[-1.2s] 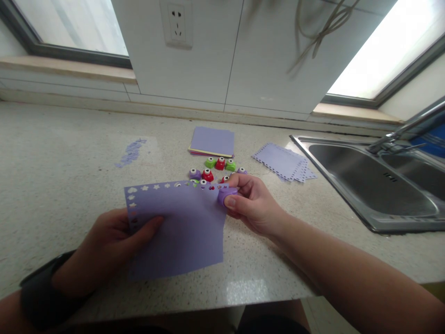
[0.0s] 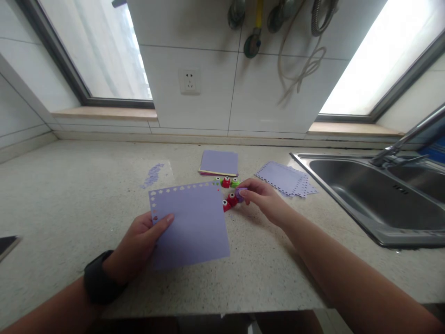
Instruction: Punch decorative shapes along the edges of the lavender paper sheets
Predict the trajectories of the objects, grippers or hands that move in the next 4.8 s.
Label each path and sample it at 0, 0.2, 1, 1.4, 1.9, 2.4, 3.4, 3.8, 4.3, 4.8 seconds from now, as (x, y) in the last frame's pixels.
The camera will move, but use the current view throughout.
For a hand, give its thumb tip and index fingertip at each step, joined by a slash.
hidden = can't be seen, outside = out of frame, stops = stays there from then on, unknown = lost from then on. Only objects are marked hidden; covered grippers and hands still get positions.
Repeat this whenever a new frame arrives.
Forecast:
lavender paper sheet with punched edges: (189, 225) (189, 216) (184, 203) (175, 196) (180, 201) (186, 218) (187, 154) (202, 170) (211, 185) (207, 177)
purple craft punch: (241, 194) (239, 200) (240, 211) stops
red craft punch: (226, 205) (226, 205) (226, 205) (226, 205) (226, 205) (232, 186) (255, 163) (258, 173) (251, 184) (253, 182)
left hand: (177, 216)/(179, 221) (175, 210)/(178, 210) (170, 204)/(173, 197) (163, 201)/(166, 191) (167, 202)/(169, 195) (173, 210)/(176, 202) (175, 158)/(177, 152) (193, 173)/(185, 162) (200, 179)/(195, 170) unknown
right hand: (238, 191)/(237, 190) (235, 199)/(236, 199) (234, 213)/(236, 215) (244, 191)/(239, 191) (228, 202)/(223, 195) (231, 189)/(234, 187) (254, 167)/(257, 163) (254, 176)/(253, 172) (249, 187)/(244, 181) (250, 185)/(245, 177)

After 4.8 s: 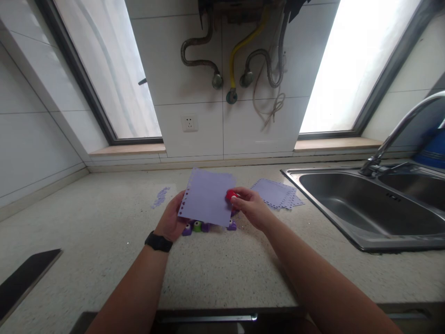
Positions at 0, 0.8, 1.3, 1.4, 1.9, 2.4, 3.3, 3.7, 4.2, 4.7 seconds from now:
lavender paper sheet with punched edges: (200, 194) (193, 184) (188, 185) (188, 185) (187, 187) (185, 189) (183, 191) (182, 192) (180, 195) (177, 202)
red craft punch: (231, 196) (225, 198) (234, 191) (235, 190) (236, 192) (240, 190) (241, 191) (240, 192) (242, 192) (242, 200)
right hand: (230, 198)/(229, 193) (223, 207)/(225, 193) (229, 199)/(235, 188) (229, 199)/(235, 188) (229, 202)/(236, 190) (232, 201)/(240, 189) (232, 201)/(239, 189) (231, 203)/(237, 190) (232, 203)/(241, 189) (229, 215)/(239, 195)

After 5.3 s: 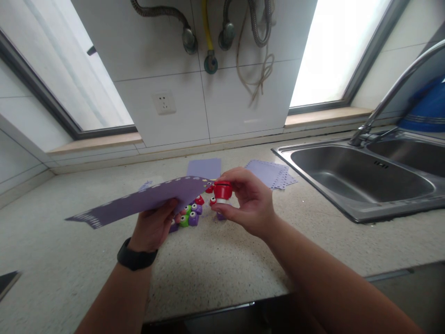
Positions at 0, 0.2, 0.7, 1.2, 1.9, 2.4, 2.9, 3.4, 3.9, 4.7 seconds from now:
lavender paper sheet with punched edges: (147, 199) (148, 200) (147, 194) (151, 191) (157, 176) (160, 176) (161, 176) (160, 177) (165, 179) (171, 201)
red craft punch: (222, 191) (223, 190) (223, 189) (218, 186) (215, 184) (219, 181) (224, 175) (223, 175) (214, 184) (215, 188)
left hand: (178, 199)/(174, 200) (180, 200)/(175, 201) (181, 199)/(176, 200) (181, 199)/(176, 199) (185, 201)/(180, 199) (187, 202)/(181, 198) (187, 203)/(180, 200) (186, 203)/(180, 202) (191, 204)/(185, 200) (96, 203)/(165, 201)
right hand: (212, 211)/(221, 185) (211, 210)/(221, 184) (211, 207)/(221, 184) (209, 202)/(217, 182) (209, 191)/(214, 181) (210, 188)/(217, 178) (215, 184)/(221, 170) (217, 181)/(220, 165) (209, 188)/(217, 178) (212, 189)/(213, 187)

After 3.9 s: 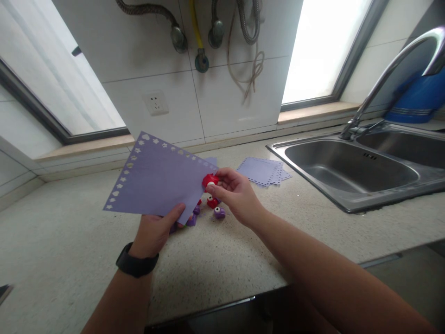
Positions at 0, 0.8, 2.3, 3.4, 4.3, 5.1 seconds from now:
lavender paper sheet with punched edges: (160, 181) (167, 202) (174, 250) stops
red craft punch: (210, 183) (211, 187) (200, 213) (200, 214) stops
left hand: (188, 204)/(182, 201) (88, 208)/(161, 203) (164, 241)/(168, 239) (162, 242)/(167, 238) (162, 243)/(167, 238) (164, 239)/(168, 238)
right hand: (205, 187)/(213, 177) (207, 188)/(209, 186) (190, 223)/(196, 216) (189, 222)/(197, 216) (187, 222)/(198, 217) (185, 219)/(203, 218)

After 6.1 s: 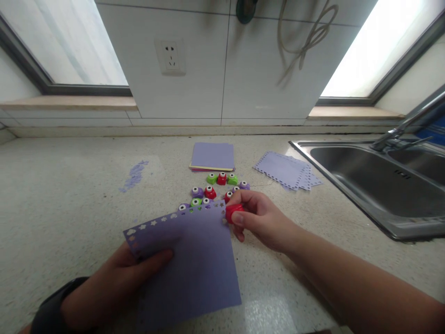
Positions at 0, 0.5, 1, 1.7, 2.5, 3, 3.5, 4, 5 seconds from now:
lavender paper sheet with punched edges: (186, 263) (187, 259) (180, 242) (179, 237) (136, 202) (137, 203) (160, 212) (170, 224) (185, 248)
red craft punch: (234, 213) (240, 197) (230, 224) (226, 225) (224, 219) stops
green craft punch: hidden hidden hidden hidden (192, 219) (191, 221) (207, 202) (224, 183) (242, 199)
left hand: (174, 245)/(176, 240) (172, 244)/(175, 237) (164, 232)/(172, 215) (162, 227)/(168, 207) (127, 207)/(129, 193) (130, 207)/(130, 193) (147, 212)/(143, 194) (157, 220)/(157, 206) (168, 239)/(171, 232)
right hand: (227, 218)/(233, 216) (232, 195)/(234, 196) (228, 232)/(226, 226) (217, 232)/(218, 228) (245, 176)/(241, 171) (197, 228)/(186, 216) (198, 224)/(200, 217) (228, 183)/(226, 177) (235, 226)/(243, 192)

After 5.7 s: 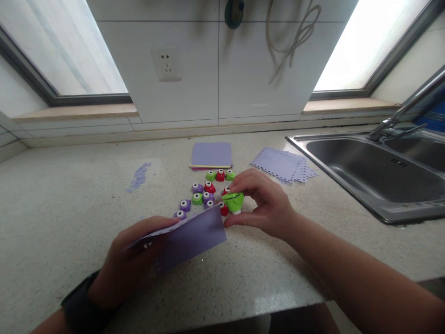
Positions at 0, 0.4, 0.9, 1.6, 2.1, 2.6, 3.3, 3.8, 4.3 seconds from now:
lavender paper sheet with punched edges: (188, 238) (187, 237) (185, 235) (182, 233) (178, 232) stops
green craft punch: (234, 202) (234, 205) (225, 203) (222, 201) (220, 203) stops
left hand: (169, 231)/(173, 225) (165, 234)/(175, 225) (171, 229)/(174, 227) (169, 227)/(170, 230) (168, 222)/(166, 225) stops
right hand: (227, 227)/(231, 194) (227, 235)/(231, 198) (219, 228)/(222, 196) (215, 220)/(220, 196) (216, 216)/(216, 202) (214, 212)/(212, 208) (215, 209)/(213, 208) stops

